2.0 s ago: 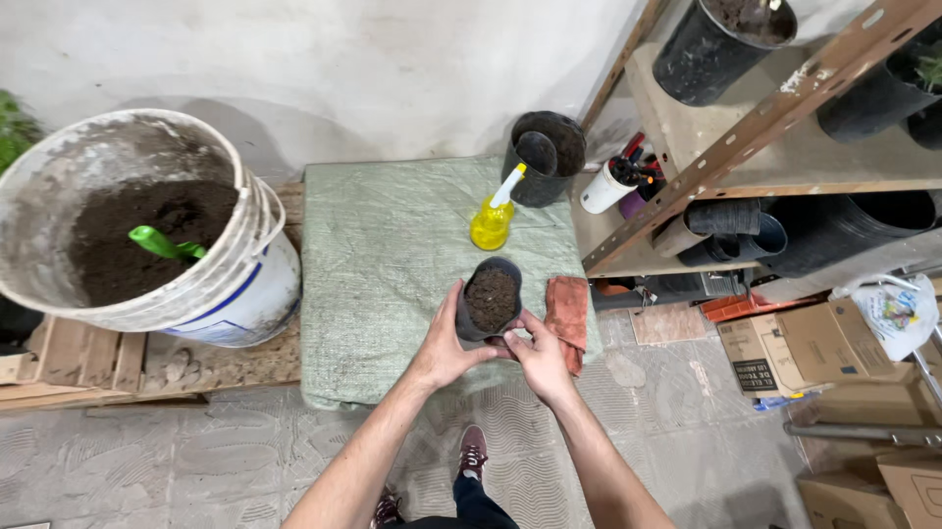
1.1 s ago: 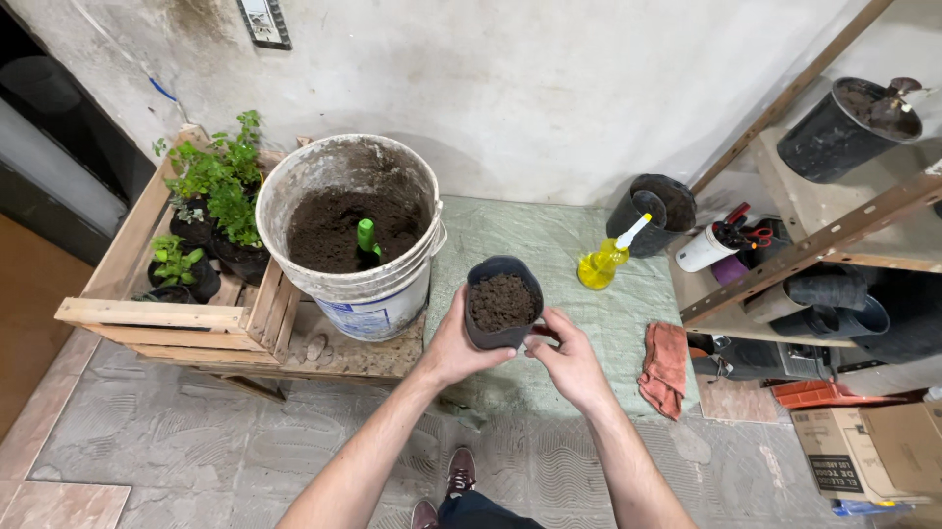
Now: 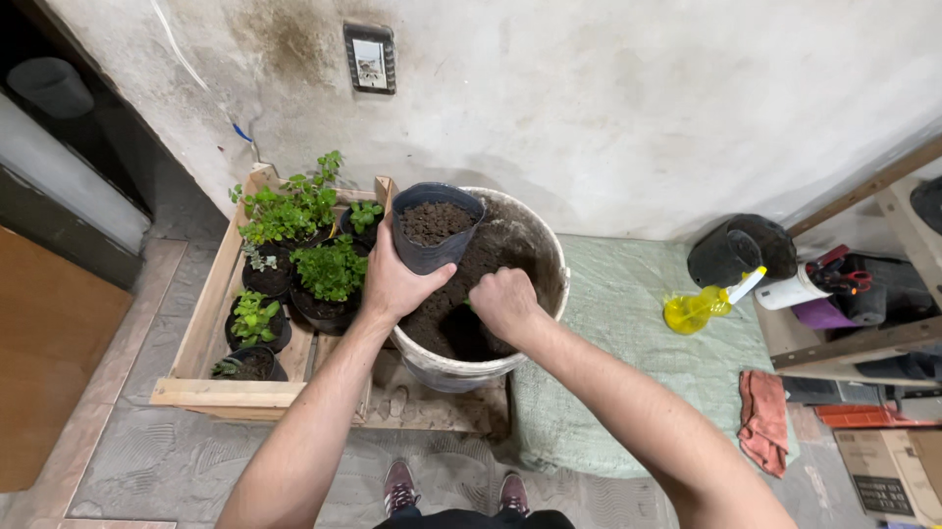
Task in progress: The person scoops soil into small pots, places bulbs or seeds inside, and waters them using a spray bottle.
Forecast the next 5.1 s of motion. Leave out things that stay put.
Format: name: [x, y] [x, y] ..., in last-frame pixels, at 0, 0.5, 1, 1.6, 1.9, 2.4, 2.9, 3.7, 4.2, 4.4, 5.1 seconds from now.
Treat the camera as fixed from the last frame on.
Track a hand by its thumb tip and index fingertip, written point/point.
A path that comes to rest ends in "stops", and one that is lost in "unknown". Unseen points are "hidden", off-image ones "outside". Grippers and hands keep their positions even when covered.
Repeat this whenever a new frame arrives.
small soft black pot of soil: [436, 226] [421, 230] [430, 233] [428, 233] [431, 236] [444, 247] [455, 261] [461, 274] [457, 269] [456, 274] [452, 266]
green plastic trowel: [471, 301] [486, 230] [473, 293] [471, 328] [494, 317] [554, 298] [589, 260] [546, 253] [512, 225] [488, 228] [358, 232]
left hand: [452, 270]/[398, 211] [440, 267]/[387, 211] [442, 270]/[391, 216] [441, 273]/[392, 215] [443, 277]/[397, 221] [444, 286]/[412, 219] [446, 301]/[432, 232] [448, 311]/[443, 241] [451, 308]/[443, 243] [451, 309]/[444, 243] [444, 284]/[425, 285]
right hand: [488, 302]/[482, 301] [513, 249]/[512, 251] [486, 308]/[491, 305] [474, 340]/[495, 345] [498, 328]/[514, 339] [565, 297]/[568, 319] [612, 263]/[608, 285] [553, 254]/[567, 262] [493, 241]/[494, 216] [467, 246]/[473, 231] [380, 247]/[404, 238]

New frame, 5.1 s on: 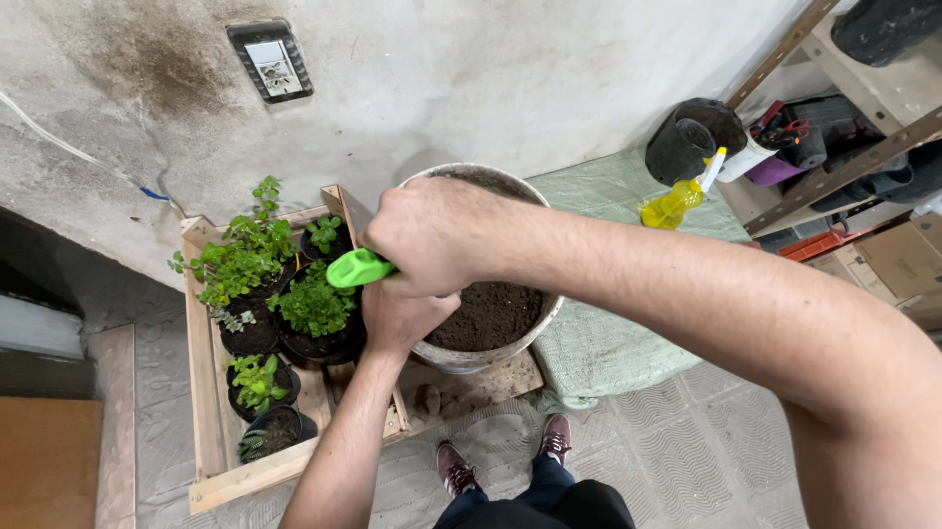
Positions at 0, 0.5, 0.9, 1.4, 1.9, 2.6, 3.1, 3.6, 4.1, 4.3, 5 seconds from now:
small soft black pot of soil: [449, 258] [445, 254] [452, 236] [469, 246] [447, 245] [478, 229] [644, 283] [616, 301] [604, 311] stops
green plastic trowel: [361, 267] [533, 220] [599, 238] [631, 208] [581, 187] [651, 185] [779, 205] [767, 260] [673, 253] [603, 249] [608, 253]
left hand: [446, 278]/[429, 287] [455, 295]/[414, 234] [474, 276]/[416, 217] [490, 286]/[423, 229] [476, 282]/[406, 227] [512, 268]/[427, 216] [645, 325]/[597, 270] [624, 327]/[585, 295] [600, 349]/[566, 308] [595, 362]/[577, 344] [520, 296]/[505, 296]
right hand: [390, 274]/[407, 254] [513, 247]/[495, 219] [613, 246]/[605, 223] [665, 215]/[657, 191] [630, 179]/[610, 159] [712, 175]/[688, 158] [856, 204]/[834, 184] [831, 254]/[808, 237] [722, 248]/[693, 235] [622, 278]/[607, 258] [647, 295]/[628, 254]

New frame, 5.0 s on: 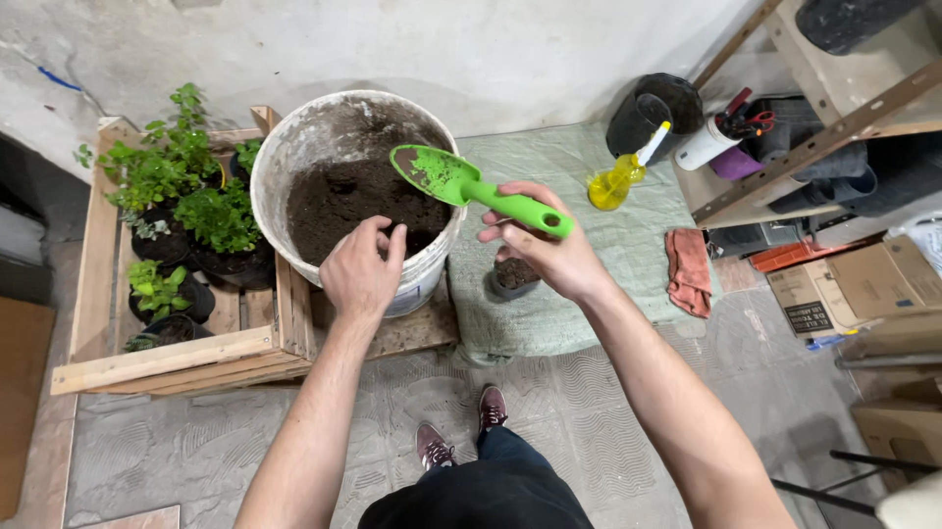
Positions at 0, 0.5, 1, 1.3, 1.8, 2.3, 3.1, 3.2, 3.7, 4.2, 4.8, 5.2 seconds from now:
green plastic trowel: [474, 188] [596, 221] [571, 241] [547, 250] [543, 254] [576, 279] [570, 274] [569, 273] [560, 276] [551, 289] [570, 292] [575, 293]
left hand: [402, 231]/[389, 229] [447, 269]/[441, 259] [488, 251]/[482, 267] [488, 241]/[488, 265] [489, 240]/[495, 252] [494, 288]/[487, 285] [497, 292]/[490, 287] [496, 292]/[489, 287] [470, 318]/[466, 317] [430, 360]/[426, 362] [408, 372]/[409, 376] [401, 372]/[405, 373]
right hand: [504, 235]/[499, 195] [589, 280]/[610, 254] [562, 262]/[557, 252] [548, 269]/[546, 265] [542, 272]/[534, 266] [600, 308]/[593, 277] [597, 287]/[587, 271] [595, 295]/[585, 281] [581, 301]/[576, 291] [571, 311]/[572, 297] [593, 311]/[590, 290] [594, 308]/[603, 310]

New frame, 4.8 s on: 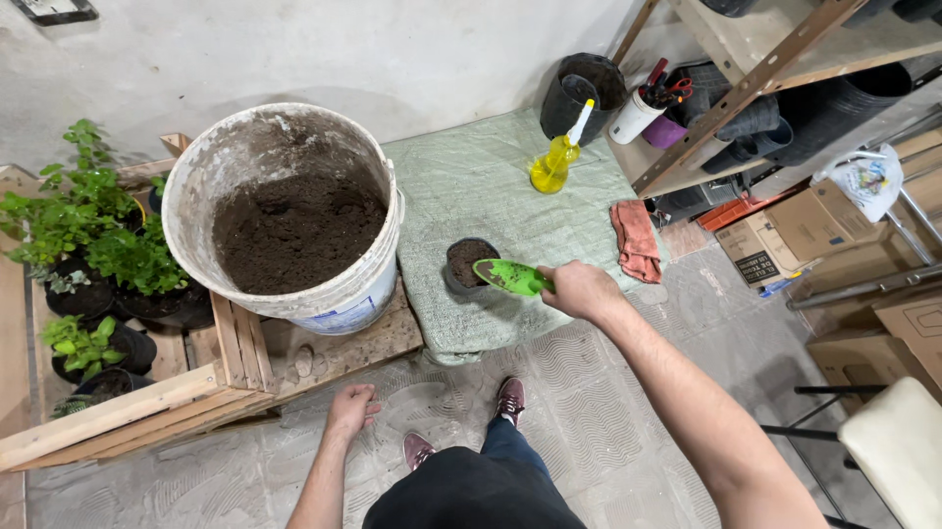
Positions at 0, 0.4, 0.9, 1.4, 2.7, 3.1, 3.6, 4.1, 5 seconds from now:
green plastic trowel: [518, 278] [523, 278] [520, 286] [511, 290] [371, 189] [327, 197] [311, 213] [294, 230] [299, 233]
left hand: [372, 384]/[375, 388] [363, 386]/[369, 386] [371, 372]/[377, 372] [377, 372]/[382, 371] [265, 212]/[260, 218] [242, 219]/[245, 235] [244, 220]/[245, 239] [245, 219]/[241, 230] [507, 272]/[455, 228]
right hand: [541, 293]/[538, 273] [542, 289]/[552, 291] [537, 300]/[549, 308] [528, 290]/[537, 303] [413, 219]/[389, 173] [355, 199]/[345, 185] [302, 233]/[302, 234] [292, 239]/[277, 196] [537, 289]/[552, 241]

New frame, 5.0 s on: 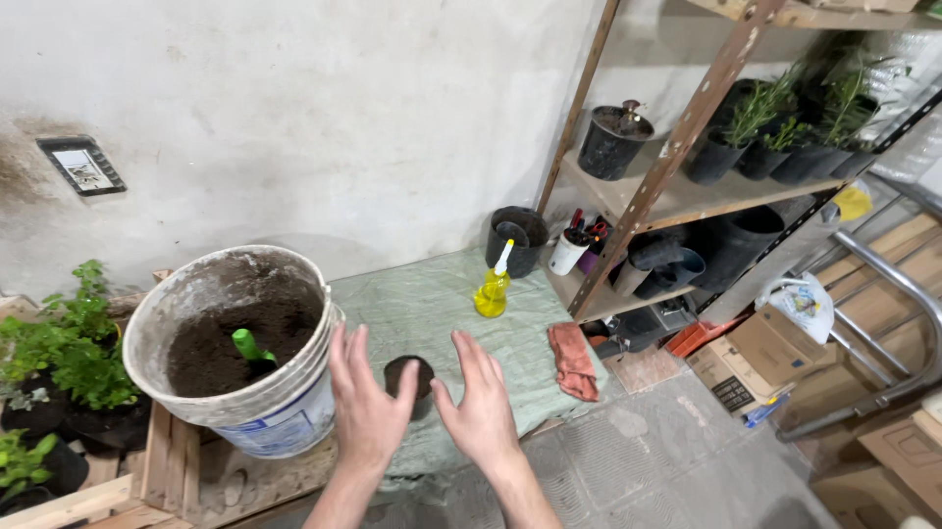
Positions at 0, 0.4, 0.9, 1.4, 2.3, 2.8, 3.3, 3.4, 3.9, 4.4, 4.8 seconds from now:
round black pot with flowering seedling: [614, 141] [614, 141] [614, 141] [614, 141] [614, 141] [623, 128] [689, 166] [703, 178] [711, 226] [584, 322] [496, 345]
left hand: [408, 364]/[363, 326] [618, 383]/[597, 336] [708, 358]/[688, 309] [720, 251]/[686, 231] [649, 143]/[613, 152] [634, 121]/[597, 132] [720, 160]/[673, 174] [740, 175]/[695, 186] [753, 242]/[704, 244] [603, 341]/[570, 333] [482, 336]/[480, 340]
right hand: [439, 380]/[452, 339] [650, 393]/[713, 362] [733, 381]/[782, 360] [731, 275]/[733, 260] [682, 149]/[666, 143] [684, 101]/[650, 112] [757, 154]/[727, 150] [766, 168]/[738, 167] [798, 211]/[756, 205] [642, 279]/[614, 287] [538, 295]/[528, 318]

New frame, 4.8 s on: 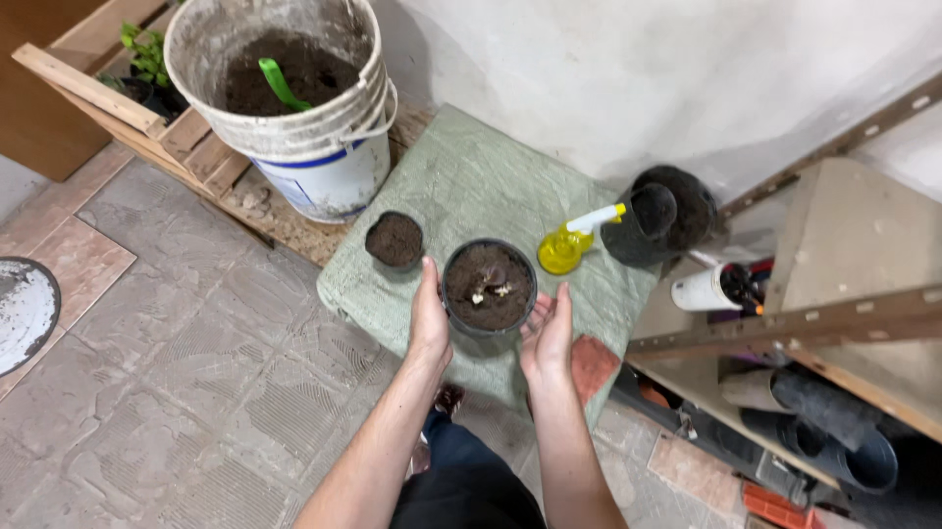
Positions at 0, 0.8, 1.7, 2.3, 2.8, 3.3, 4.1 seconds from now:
round black pot with flowering seedling: [489, 288] [480, 261] stops
left hand: [430, 256]/[452, 263] [472, 222]/[445, 233] [404, 257]/[410, 227] [397, 246]/[404, 227] [398, 246]/[406, 231] [399, 241]/[404, 227] [396, 240]/[398, 227]
right hand: [570, 285]/[539, 296] [526, 262]/[534, 267] [391, 237]/[418, 256] [407, 246]/[434, 261] [405, 252]/[428, 264] [399, 249]/[423, 262] [400, 245]/[421, 261]

